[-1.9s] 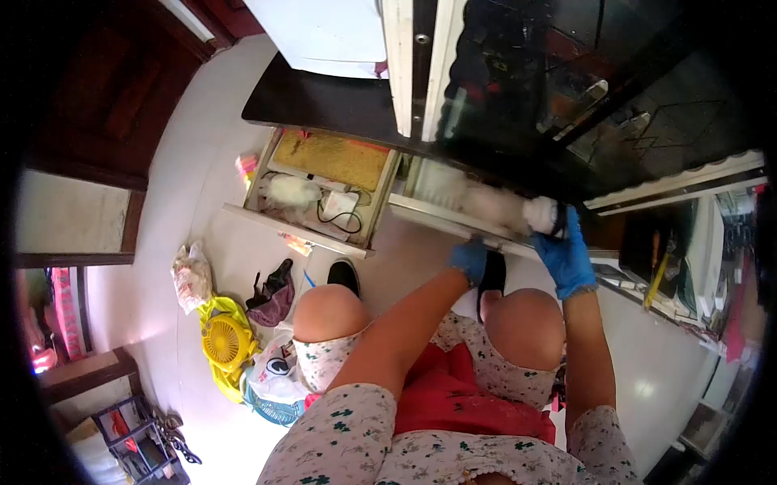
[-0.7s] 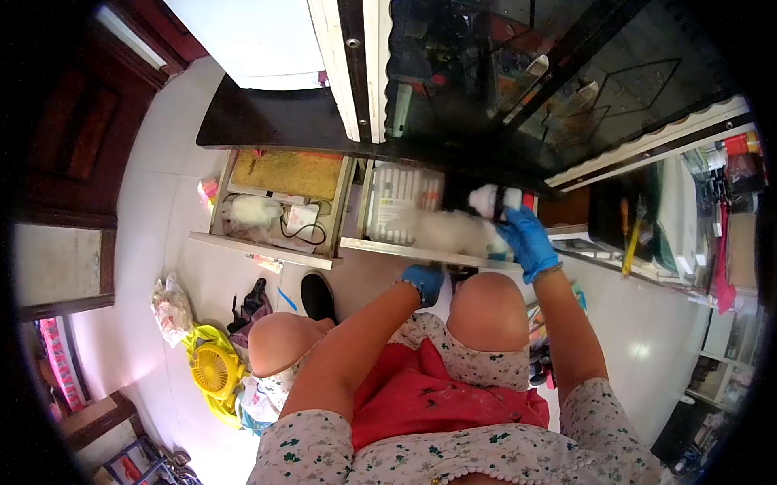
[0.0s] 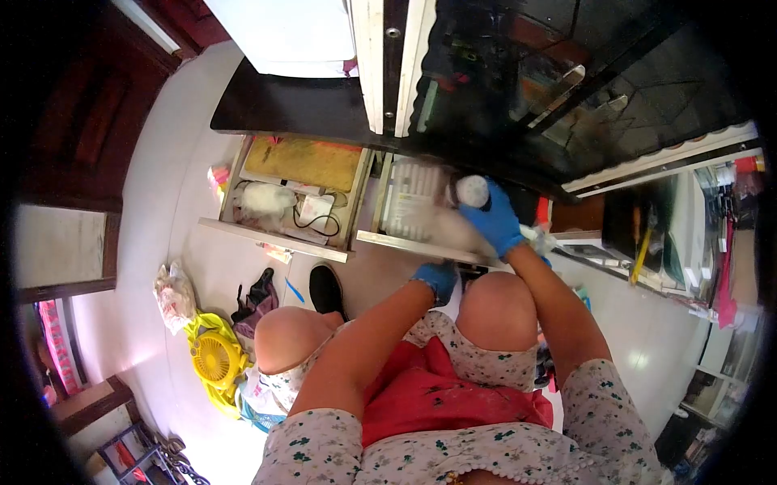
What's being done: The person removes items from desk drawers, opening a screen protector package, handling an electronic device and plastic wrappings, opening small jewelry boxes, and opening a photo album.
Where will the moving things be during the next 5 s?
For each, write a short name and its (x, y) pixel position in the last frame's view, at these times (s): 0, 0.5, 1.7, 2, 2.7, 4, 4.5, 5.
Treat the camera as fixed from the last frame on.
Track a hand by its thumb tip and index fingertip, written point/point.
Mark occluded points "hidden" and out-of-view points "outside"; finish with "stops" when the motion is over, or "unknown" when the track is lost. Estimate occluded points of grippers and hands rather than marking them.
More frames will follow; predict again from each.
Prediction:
wide white drawer: (452, 218) (451, 228) (446, 227) (448, 230) (449, 232) (470, 235) (472, 232) (464, 229)
white cylindrical device with a dark band: (470, 193) (461, 195) (452, 197) (449, 191) (452, 186) hidden hidden hidden
left hand: (445, 285)/(447, 270) (445, 293)/(449, 277) (448, 284)/(435, 292) (450, 294)/(445, 278) (447, 283)/(453, 276) (417, 272)/(412, 268) (446, 251)/(442, 246) (458, 202)/(455, 172)
right hand: (461, 207)/(481, 178) (458, 213)/(476, 176) (471, 208)/(446, 182) (466, 200)/(446, 178) (465, 208)/(445, 178) (517, 289)/(517, 280) (517, 273)/(506, 271) (520, 267)/(511, 264)

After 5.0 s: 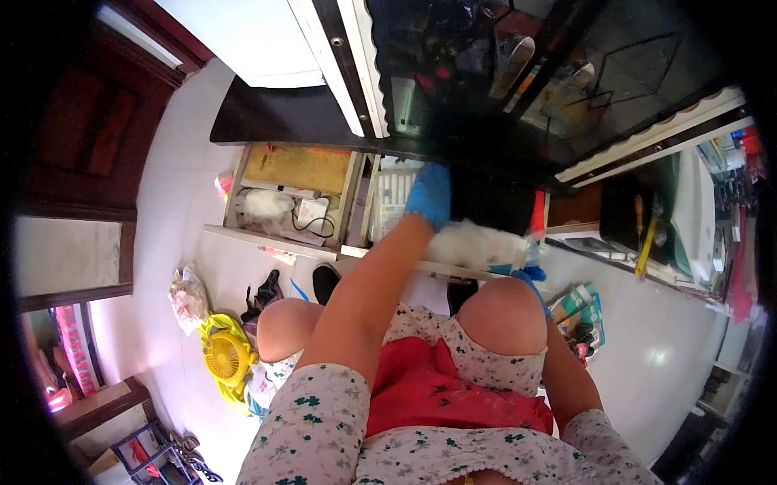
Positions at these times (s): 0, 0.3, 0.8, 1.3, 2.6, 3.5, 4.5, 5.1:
wide white drawer: (452, 226) (453, 223) (457, 224) (453, 195) (434, 190) (440, 188) stops
left hand: (448, 199)/(444, 169) (422, 179)/(420, 150) (398, 285)/(406, 280) (409, 206)/(412, 197) (381, 178)/(384, 172) (305, 269)/(302, 259) (257, 217)/(256, 207) (252, 201)/(250, 200)
right hand: (515, 263)/(507, 260) (518, 265)/(509, 260) (525, 257)/(508, 253) (528, 207)/(513, 207) (514, 189)/(508, 185) (354, 203)/(340, 202) (336, 220)/(323, 221) (334, 224)/(324, 225)

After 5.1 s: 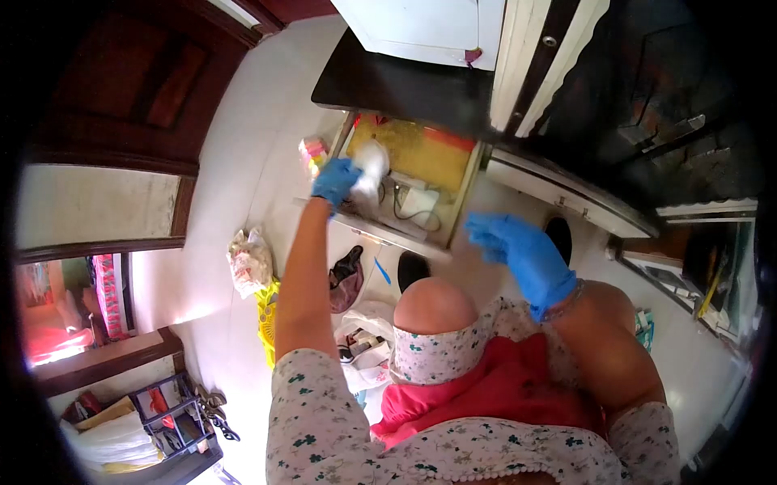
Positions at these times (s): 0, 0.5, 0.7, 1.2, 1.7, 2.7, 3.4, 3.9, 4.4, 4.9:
wide white drawer: (568, 196) (568, 196) (568, 196) (568, 196) (568, 196) (572, 197) (562, 208) (569, 215) (574, 215) (569, 209)
large white plastic wrapping: (369, 170) (504, 207) (510, 208) (512, 206) (503, 213) (496, 200) (506, 195) (610, 217) (575, 200) (575, 200)
small white plastic wrapping: hidden (361, 192) (374, 195) (366, 182) (481, 175) (495, 160) (539, 154) hidden hidden hidden
left hand: (357, 172)/(353, 171) (462, 194)/(472, 189) (391, 191)/(393, 187) (355, 179)/(356, 178) (433, 202)/(450, 196) (504, 192)/(510, 176) (526, 199)/(523, 179) (622, 235)/(637, 201) (559, 220)/(577, 196) (503, 208)/(502, 205)
right hand: (496, 222)/(477, 218) (500, 211)/(494, 193) (511, 208)/(505, 195) (516, 203)/(509, 191) (520, 192)/(506, 184) (606, 196)/(586, 204) (570, 242)/(569, 228) (610, 254)/(598, 252) (597, 228)/(598, 211) (604, 249)/(598, 244)

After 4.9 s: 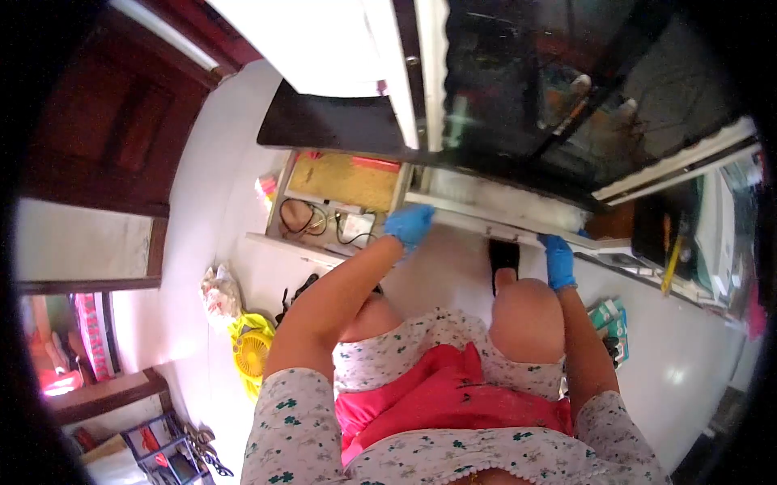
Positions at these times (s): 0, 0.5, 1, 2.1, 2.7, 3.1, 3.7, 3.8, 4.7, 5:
wide white drawer: (499, 212) (493, 196) (493, 196) (495, 200) stops
left hand: (421, 222)/(422, 220) (427, 195)/(430, 191) (438, 206)/(447, 187) (425, 214)/(439, 187) (416, 206)/(421, 193) (351, 248)/(347, 248) (309, 156)/(306, 163) (308, 161)/(307, 165) (314, 148)/(311, 137) (313, 164)/(313, 164)
right hand: (541, 244)/(534, 241) (541, 216)/(535, 209) (526, 221)/(532, 195) (570, 236)/(578, 209) (525, 222)/(542, 192) (375, 258)/(370, 219) (376, 268)/(372, 235) (376, 269)/(374, 239) (361, 281)/(356, 253) (367, 286)/(363, 258)

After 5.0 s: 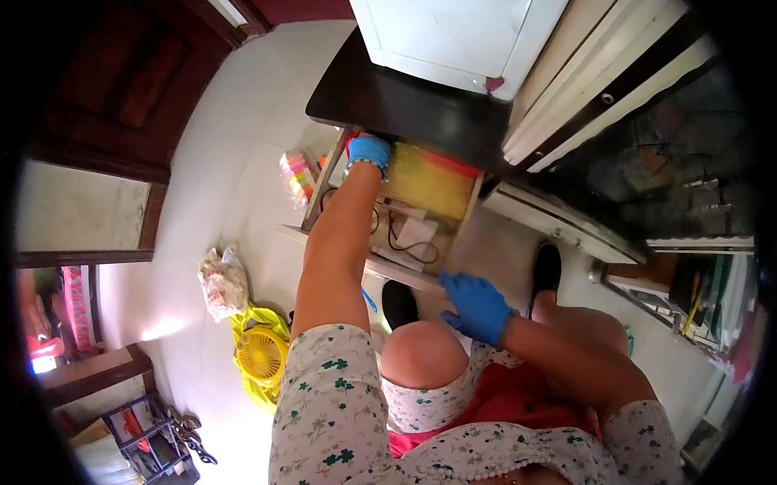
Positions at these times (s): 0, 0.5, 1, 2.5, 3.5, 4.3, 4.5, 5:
narrow white drawer: (388, 211) (397, 196) (396, 196) (395, 200) (393, 200) (401, 205) (388, 203) (388, 203)
red paper gift bag: hidden hidden hidden hidden (384, 178) (346, 308) (354, 366) (559, 383)
left hand: (381, 148)/(378, 147) (394, 132)/(393, 123) (389, 155)/(386, 157) (377, 148)/(375, 146) (373, 207)/(358, 216) (331, 366)/(365, 315) (324, 417)/(368, 340) (492, 431)/(515, 410)
right hand: (447, 308)/(445, 276) (450, 267)/(459, 264) (447, 266)/(457, 263) (446, 269)/(454, 267) (445, 274)/(447, 266) (439, 301)/(441, 286) (473, 326)/(463, 269) (615, 410)/(634, 368)

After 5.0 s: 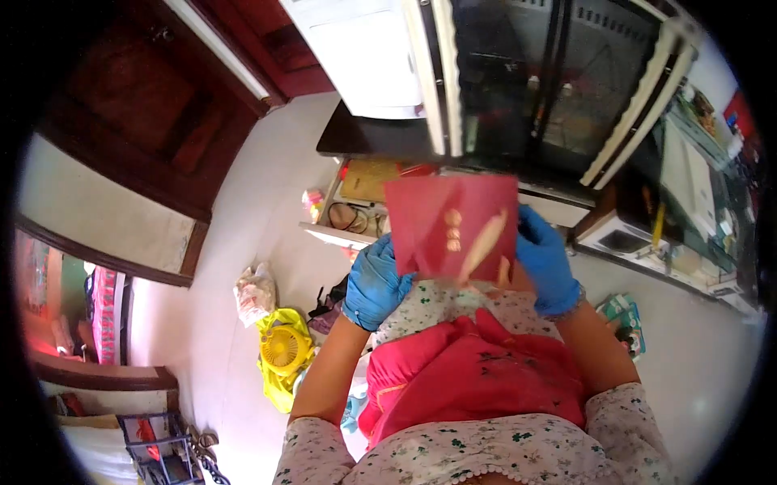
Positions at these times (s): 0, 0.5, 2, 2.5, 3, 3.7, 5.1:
red paper gift bag: (452, 227) (481, 205) (631, 266) (651, 349) (634, 387) stops
small red jewelry box: hidden (589, 248) (649, 320) (669, 362) (655, 349) (612, 271) (586, 285)
left hand: (414, 273)/(415, 237) (447, 252)/(446, 230) (579, 283)/(598, 268) (555, 253)/(565, 241) (554, 253)/(565, 241) (600, 310)/(611, 229) (607, 201)/(605, 190)
right hand: (505, 233)/(506, 200) (611, 257)/(596, 238) (657, 335)/(653, 318) (673, 367)/(668, 358) (661, 357)/(655, 349) (643, 267)/(608, 248) (606, 272)/(567, 263)

